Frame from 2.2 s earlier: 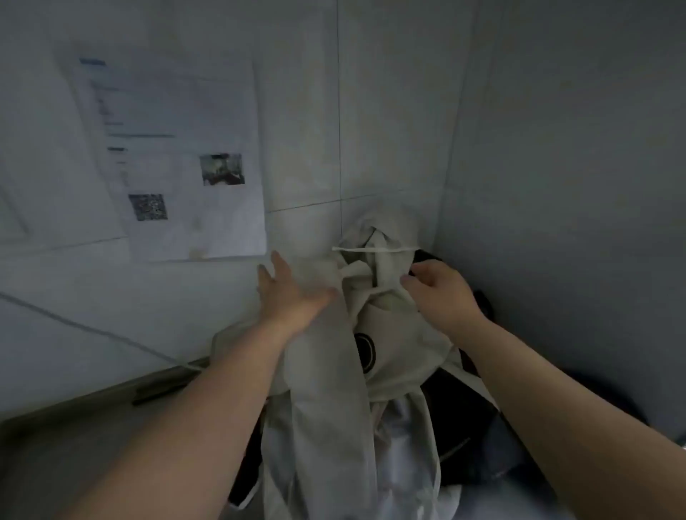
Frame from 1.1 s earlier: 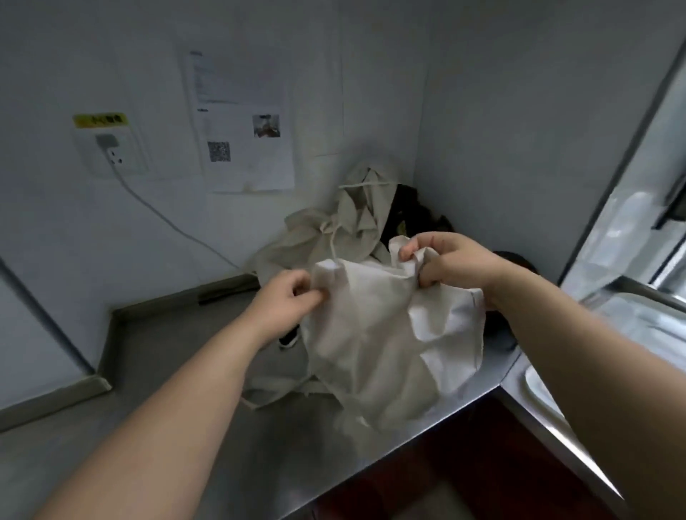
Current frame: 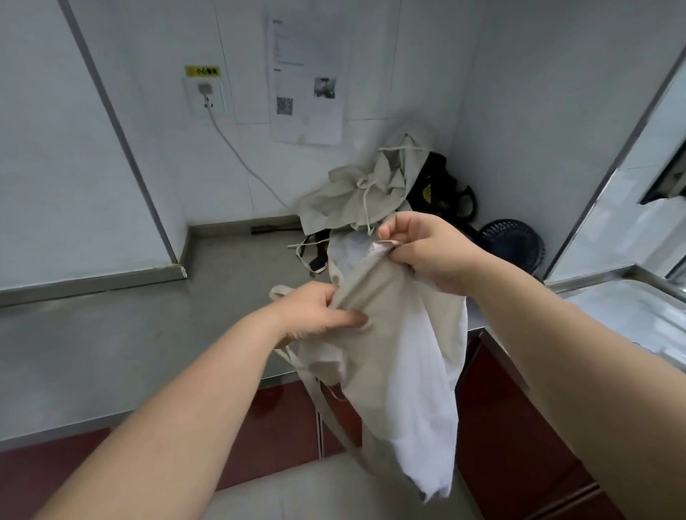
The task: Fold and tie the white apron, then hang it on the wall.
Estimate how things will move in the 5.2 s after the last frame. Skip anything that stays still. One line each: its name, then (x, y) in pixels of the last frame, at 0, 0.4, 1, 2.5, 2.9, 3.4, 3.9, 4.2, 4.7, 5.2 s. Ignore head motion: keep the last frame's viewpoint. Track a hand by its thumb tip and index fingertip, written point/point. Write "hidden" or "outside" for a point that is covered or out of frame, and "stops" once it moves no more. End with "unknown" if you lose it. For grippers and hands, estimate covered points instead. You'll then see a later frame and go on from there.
white apron with utensil print: (402, 359) (364, 348) (316, 317) (321, 288) (338, 289) (374, 337) (419, 331) (404, 354) (390, 360) (384, 348)
left hand: (367, 322)/(358, 319) (297, 305)/(288, 301) (302, 285)/(267, 227) (282, 287)/(267, 288) (326, 179)/(323, 203) (317, 304)/(318, 307) (344, 272)/(357, 276) (391, 253)/(383, 267) (330, 270)/(337, 270) (343, 334)/(341, 323)
right hand: (392, 260)/(380, 244) (437, 241)/(412, 224) (355, 207)/(336, 196) (364, 161)/(354, 169) (323, 230)/(320, 184) (405, 228)/(398, 215) (439, 256)/(432, 247) (407, 310)/(411, 232) (415, 271)/(411, 275) (411, 244)/(403, 239)

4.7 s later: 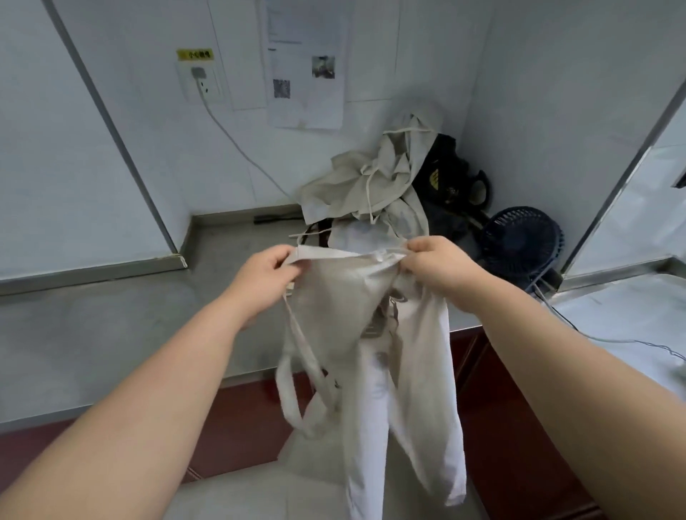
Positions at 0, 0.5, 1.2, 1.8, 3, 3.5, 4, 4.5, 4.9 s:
white apron with utensil print: (375, 359) (369, 346) (317, 337) (270, 299) (251, 308) (270, 315) (269, 311) (262, 307) (263, 300)
left hand: (307, 263)/(313, 263) (321, 331)/(320, 319) (223, 246)/(218, 257) (174, 169)/(179, 158) (209, 300)/(206, 289) (246, 305)/(247, 302) (277, 277)/(265, 278) (259, 254)/(257, 239) (262, 295)/(251, 294)
right hand: (398, 265)/(394, 269) (393, 235)/(382, 230) (389, 238)/(400, 258) (317, 165)/(302, 148) (241, 274)/(246, 258) (285, 297)/(297, 288) (308, 275)/(314, 279) (298, 283)/(318, 274) (316, 287)/(320, 278)

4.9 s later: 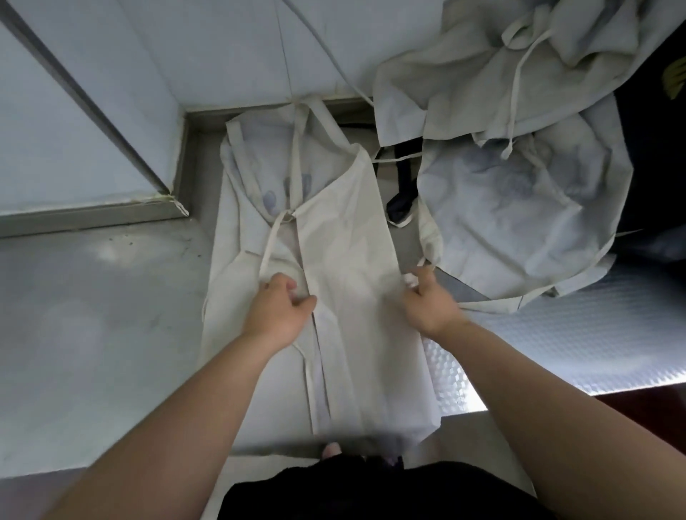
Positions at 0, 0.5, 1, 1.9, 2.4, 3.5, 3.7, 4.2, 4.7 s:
white apron with utensil print: (311, 284) (306, 292) (309, 283) (303, 304) (301, 297) (309, 298) (309, 298) (312, 281) (311, 273)
left hand: (314, 294)/(294, 284) (341, 365)/(315, 365) (336, 378)/(324, 384) (306, 382)/(302, 383) (413, 402)/(414, 398) (234, 330)/(231, 308) (228, 285)/(230, 266) (244, 233)/(247, 212) (245, 236)/(241, 225)
right hand: (406, 290)/(407, 265) (412, 344)/(415, 317) (407, 369)/(410, 324) (402, 449)/(409, 459) (403, 472)/(411, 464) (340, 307)/(348, 286) (324, 263)/(329, 248) (290, 202)/(307, 219) (294, 131)/(320, 95)

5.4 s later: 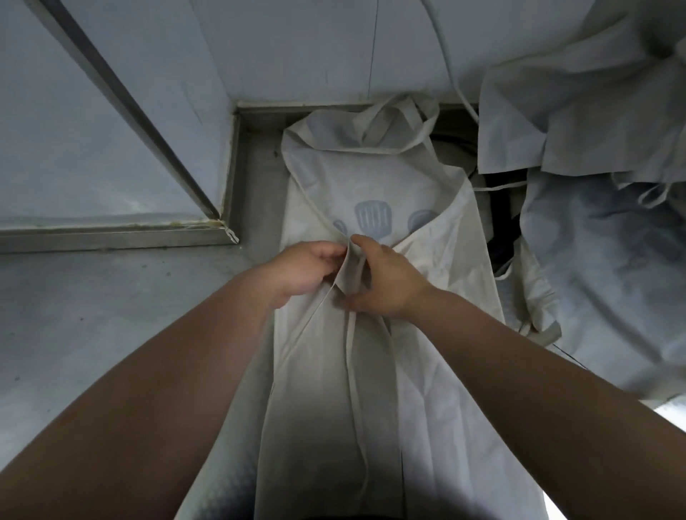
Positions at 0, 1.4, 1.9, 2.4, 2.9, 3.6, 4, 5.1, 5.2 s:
left hand: (336, 269)/(359, 254) (381, 277)/(377, 287) (367, 264)/(368, 232) (398, 273)/(380, 282) (366, 262)/(368, 282) (275, 216)/(283, 235) (269, 212)/(267, 230) (362, 285)/(358, 246) (361, 283)/(356, 246)
right hand: (333, 300)/(350, 231) (411, 264)/(406, 248) (405, 245)/(408, 238) (401, 257)/(404, 247) (403, 232)/(401, 239) (403, 237)/(406, 239) (404, 244)/(418, 238) (483, 261)/(510, 207) (485, 268)/(514, 218)

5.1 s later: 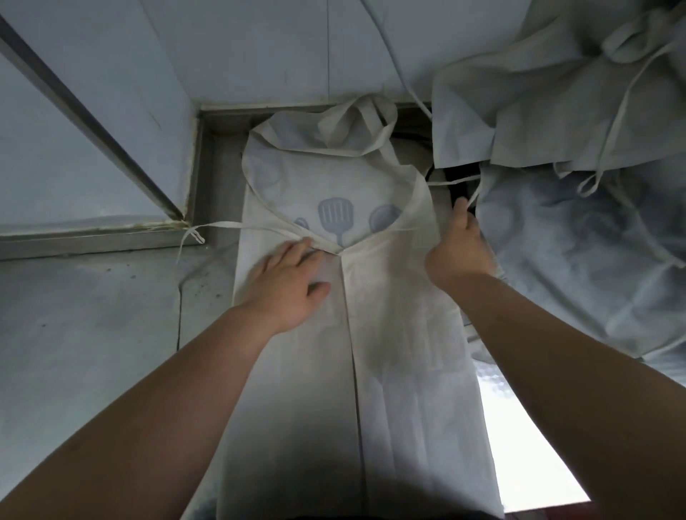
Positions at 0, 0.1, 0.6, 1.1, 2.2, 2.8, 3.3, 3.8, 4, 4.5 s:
white apron with utensil print: (349, 316) (350, 317) (349, 317) (350, 309) (342, 339) (341, 334) (345, 359) (338, 375) (337, 379) (337, 370)
left hand: (329, 279)/(324, 241) (327, 277)/(323, 241) (324, 283)/(320, 241) (325, 276)/(300, 230) (312, 337)/(287, 289) (308, 409)/(296, 373) outside/(324, 430) outside outside outside/(327, 506)
right hand: (442, 250)/(465, 198) (445, 257)/(470, 209) (385, 245)/(372, 230) (400, 241)/(405, 236) (353, 318)/(366, 270) (357, 358)/(363, 326) (378, 453)/(386, 414) (362, 483)/(381, 481) (373, 475)/(384, 503) outside/(370, 472)

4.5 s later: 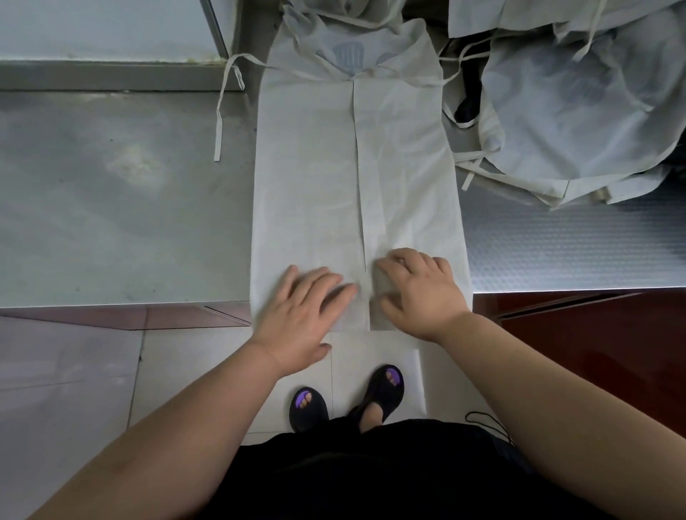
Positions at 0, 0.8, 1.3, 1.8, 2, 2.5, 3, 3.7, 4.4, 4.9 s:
white apron with utensil print: (358, 172) (361, 178) (364, 181) (363, 160) stops
left hand: (317, 344)/(342, 289) (317, 328)/(328, 302) (300, 340)/(328, 312) (320, 267)/(311, 275) (321, 253)/(305, 265) (324, 248)/(305, 253) (296, 254)/(296, 264) (295, 252)/(273, 266) (269, 257)/(269, 261) (345, 317)/(343, 261)
right hand: (377, 297)/(378, 265) (405, 318)/(377, 271) (407, 306)/(397, 297) (407, 259)/(409, 267) (409, 255)/(406, 257) (403, 251)/(407, 254) (408, 256)/(410, 269) (421, 262)/(403, 255) (388, 271)/(398, 257) (389, 297)/(393, 256)

